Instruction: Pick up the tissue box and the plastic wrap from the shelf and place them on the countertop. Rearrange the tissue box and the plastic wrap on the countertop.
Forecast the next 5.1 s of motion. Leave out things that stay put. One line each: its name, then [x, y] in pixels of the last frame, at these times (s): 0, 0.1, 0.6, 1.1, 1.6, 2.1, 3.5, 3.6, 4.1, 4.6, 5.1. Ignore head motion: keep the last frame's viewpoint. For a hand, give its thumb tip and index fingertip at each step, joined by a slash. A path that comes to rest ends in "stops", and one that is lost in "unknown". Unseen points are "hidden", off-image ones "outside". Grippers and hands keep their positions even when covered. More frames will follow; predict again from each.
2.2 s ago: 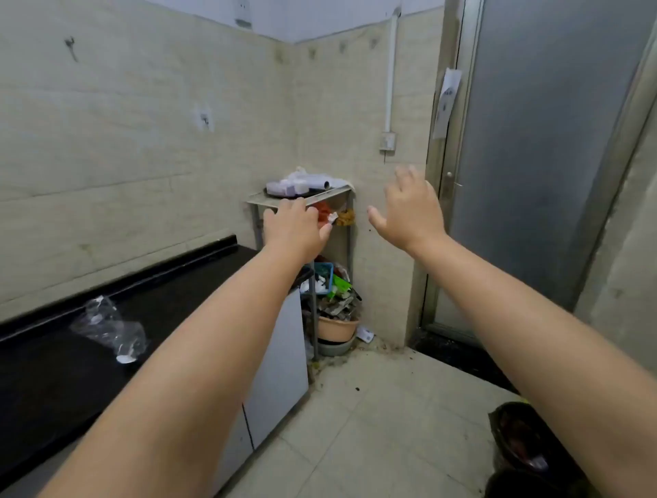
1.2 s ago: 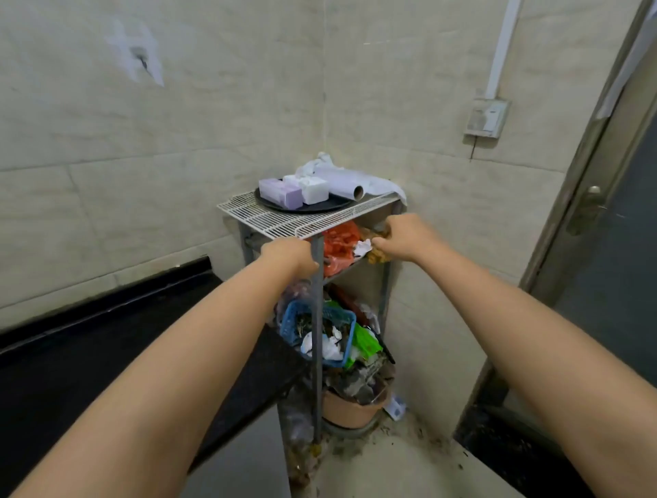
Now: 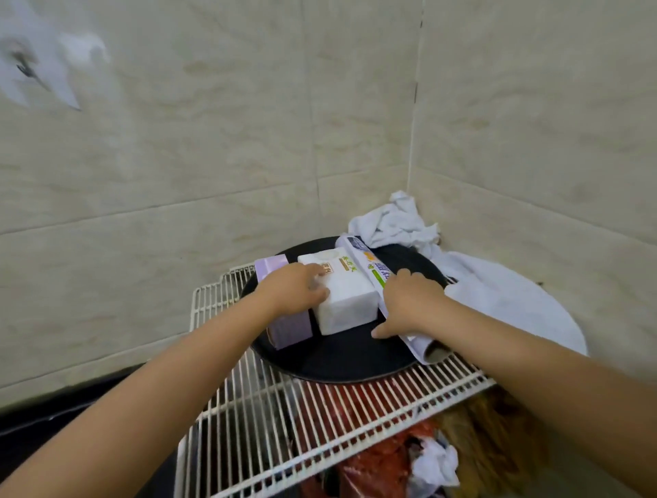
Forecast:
white tissue pack: [340, 290] [340, 290] [341, 292] [341, 293] [347, 278] [127, 349] outside outside outside stops
thick plastic wrap roll: [390, 296] [391, 299] [400, 296] [408, 292] [418, 256] [231, 268] outside outside outside outside outside
printed paper wrapper: [388, 291] [389, 293] [400, 294] [408, 292] [419, 256] [229, 271] outside outside outside outside outside
left hand: [325, 287]/[322, 265] [324, 288]/[319, 269] [326, 273]/[311, 274] [366, 281]/[324, 247] [365, 271]/[330, 235] [154, 345]/[103, 266] outside outside outside outside [128, 483]/[137, 433]
right hand: [367, 329]/[390, 288] [372, 334]/[393, 282] [401, 319]/[408, 293] [401, 313]/[417, 296] [409, 281]/[419, 260] [217, 324]/[234, 287] outside outside outside outside [221, 480]/[285, 428]

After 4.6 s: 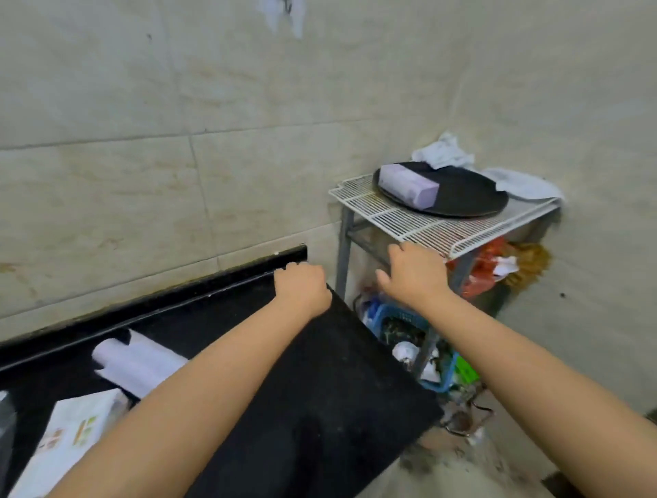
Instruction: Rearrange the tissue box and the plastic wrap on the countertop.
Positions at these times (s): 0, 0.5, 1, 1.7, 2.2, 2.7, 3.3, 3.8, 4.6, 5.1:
white tissue pack: [68, 444] [68, 444] [68, 444] [68, 444] [68, 444] [68, 444] [88, 445] [96, 435] outside hidden
purple cardboard box: [409, 186] [409, 186] [413, 186] [358, 184] [252, 347] [201, 471] [226, 464] stops
left hand: [325, 286]/[312, 277] [457, 215]/[434, 210] [411, 184]/[392, 181] [359, 247]/[331, 245] [282, 423]/[241, 447] outside outside outside unknown
right hand: [376, 267]/[392, 251] [504, 204]/[510, 195] [443, 177]/[445, 170] [398, 181]/[386, 161] [304, 349]/[281, 318] outside/[226, 463] [30, 457]/[88, 407] [32, 475]/[75, 407] outside unknown

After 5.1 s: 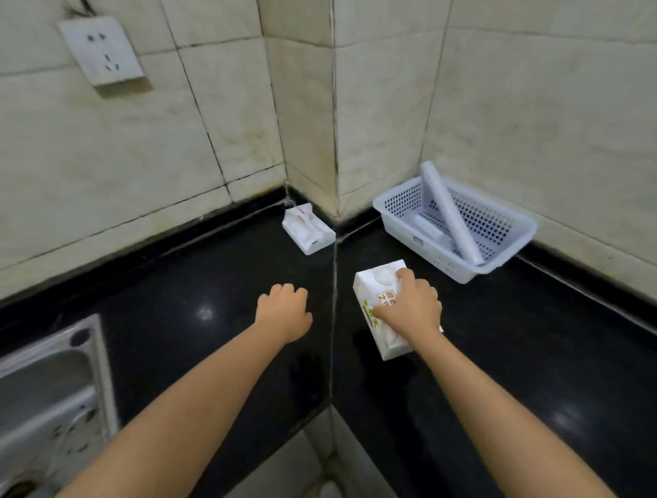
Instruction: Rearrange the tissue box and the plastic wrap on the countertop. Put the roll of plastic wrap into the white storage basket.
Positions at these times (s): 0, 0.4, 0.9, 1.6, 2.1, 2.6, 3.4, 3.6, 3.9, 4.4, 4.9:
white tissue pack: [390, 309] [360, 265] [342, 256] [302, 221] stops
crumpled white tissue pack: [308, 228] [308, 228] [287, 227] [273, 244] [273, 236] [270, 241] stops
left hand: [309, 311]/[300, 295] [312, 251]/[307, 233] [287, 238]/[289, 233] [277, 249]/[279, 252] [283, 244]/[279, 241] [417, 345]/[415, 318] outside outside outside outside outside
right hand: [370, 308]/[397, 277] [346, 259]/[368, 238] [331, 250]/[349, 229] [293, 218]/[301, 208] [321, 228]/[325, 219] [464, 356]/[490, 327] unknown

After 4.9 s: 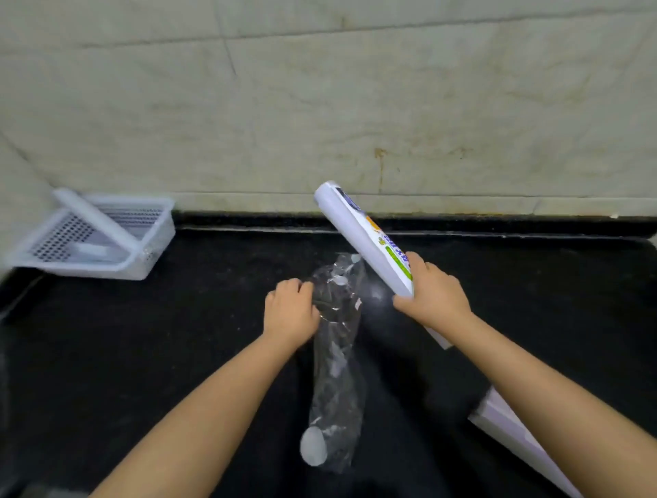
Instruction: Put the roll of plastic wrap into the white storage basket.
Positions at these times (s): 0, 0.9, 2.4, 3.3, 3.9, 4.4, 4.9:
thick plastic wrap roll: [380, 258] [148, 363] [178, 218] [119, 216] [120, 220] [93, 211] [94, 212]
printed paper wrapper: [384, 257] [149, 358] [167, 347] stops
thin plastic wrap roll: [97, 220] [97, 220] [100, 228] [72, 236] [83, 227] stops
left hand: [312, 302]/[307, 287] [59, 365]/[71, 344] [86, 231]/[95, 213] [58, 260]/[72, 243] [67, 254]/[78, 237] [81, 256]/[90, 251] [136, 318]/[149, 300]
right hand: [393, 296]/[403, 254] [123, 389]/[141, 347] [138, 222]/[149, 200] [100, 224]/[106, 206] [125, 227]/[121, 208] [126, 232]/[128, 217] [184, 317]/[203, 289]

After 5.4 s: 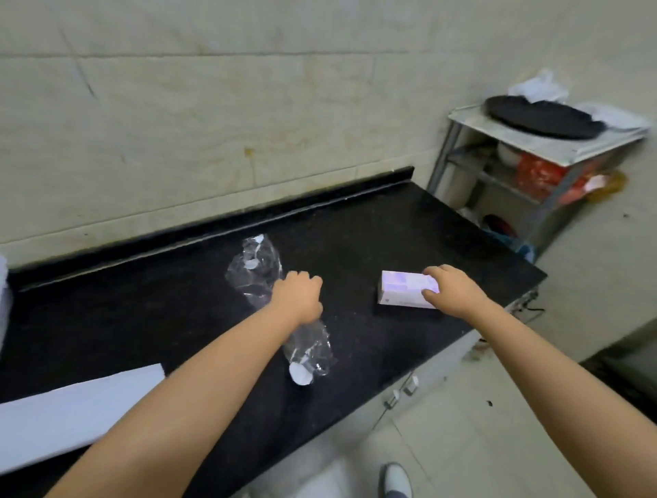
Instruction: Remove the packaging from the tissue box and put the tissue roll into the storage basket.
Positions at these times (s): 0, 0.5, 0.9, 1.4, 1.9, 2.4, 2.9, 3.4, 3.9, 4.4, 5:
purple cardboard box: [413, 290] [413, 292] [410, 291] [288, 262] outside outside outside outside outside outside outside
left hand: [318, 301]/[311, 284] [393, 297]/[383, 270] [391, 286]/[387, 261] [296, 264]/[259, 275] outside outside outside outside outside outside outside
right hand: [425, 291]/[423, 273] [448, 304]/[442, 268] [439, 296]/[428, 272] [327, 276]/[319, 251] [81, 447]/[77, 453] outside outside outside outside outside outside

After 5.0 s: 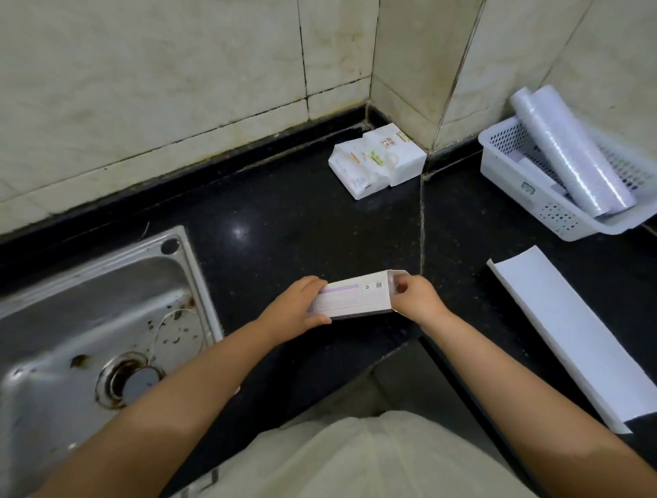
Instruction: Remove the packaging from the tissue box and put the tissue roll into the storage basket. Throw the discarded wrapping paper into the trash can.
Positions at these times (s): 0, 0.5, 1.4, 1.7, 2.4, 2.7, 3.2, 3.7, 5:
purple cardboard box: [349, 297] [339, 289] [390, 264] hidden hidden hidden hidden hidden [363, 282]
printed paper wrapper: [575, 335] [575, 335] [575, 335] [575, 335] [575, 335] [575, 335] [575, 335] [575, 335] [559, 339]
white roll in clear plastic sleeve: hidden [396, 297] outside outside outside outside outside [560, 169] [551, 173]
small clear zip bag with white contents: [536, 173] [536, 173] [536, 173] [536, 173] [526, 193] [525, 196] [541, 170] [517, 178] hidden
left hand: [332, 317]/[327, 283] [318, 300]/[319, 261] [494, 196]/[493, 177] [530, 163]/[530, 158] [518, 190]/[524, 192] [514, 192]/[521, 192] [529, 161]/[535, 160] [516, 165]/[520, 167] [371, 303]/[399, 258]
right hand: [383, 291]/[381, 291] [418, 302]/[433, 303] outside outside [653, 204]/outside [653, 202]/outside [647, 201]/outside [538, 194]/[560, 190] [598, 387]/[619, 377]

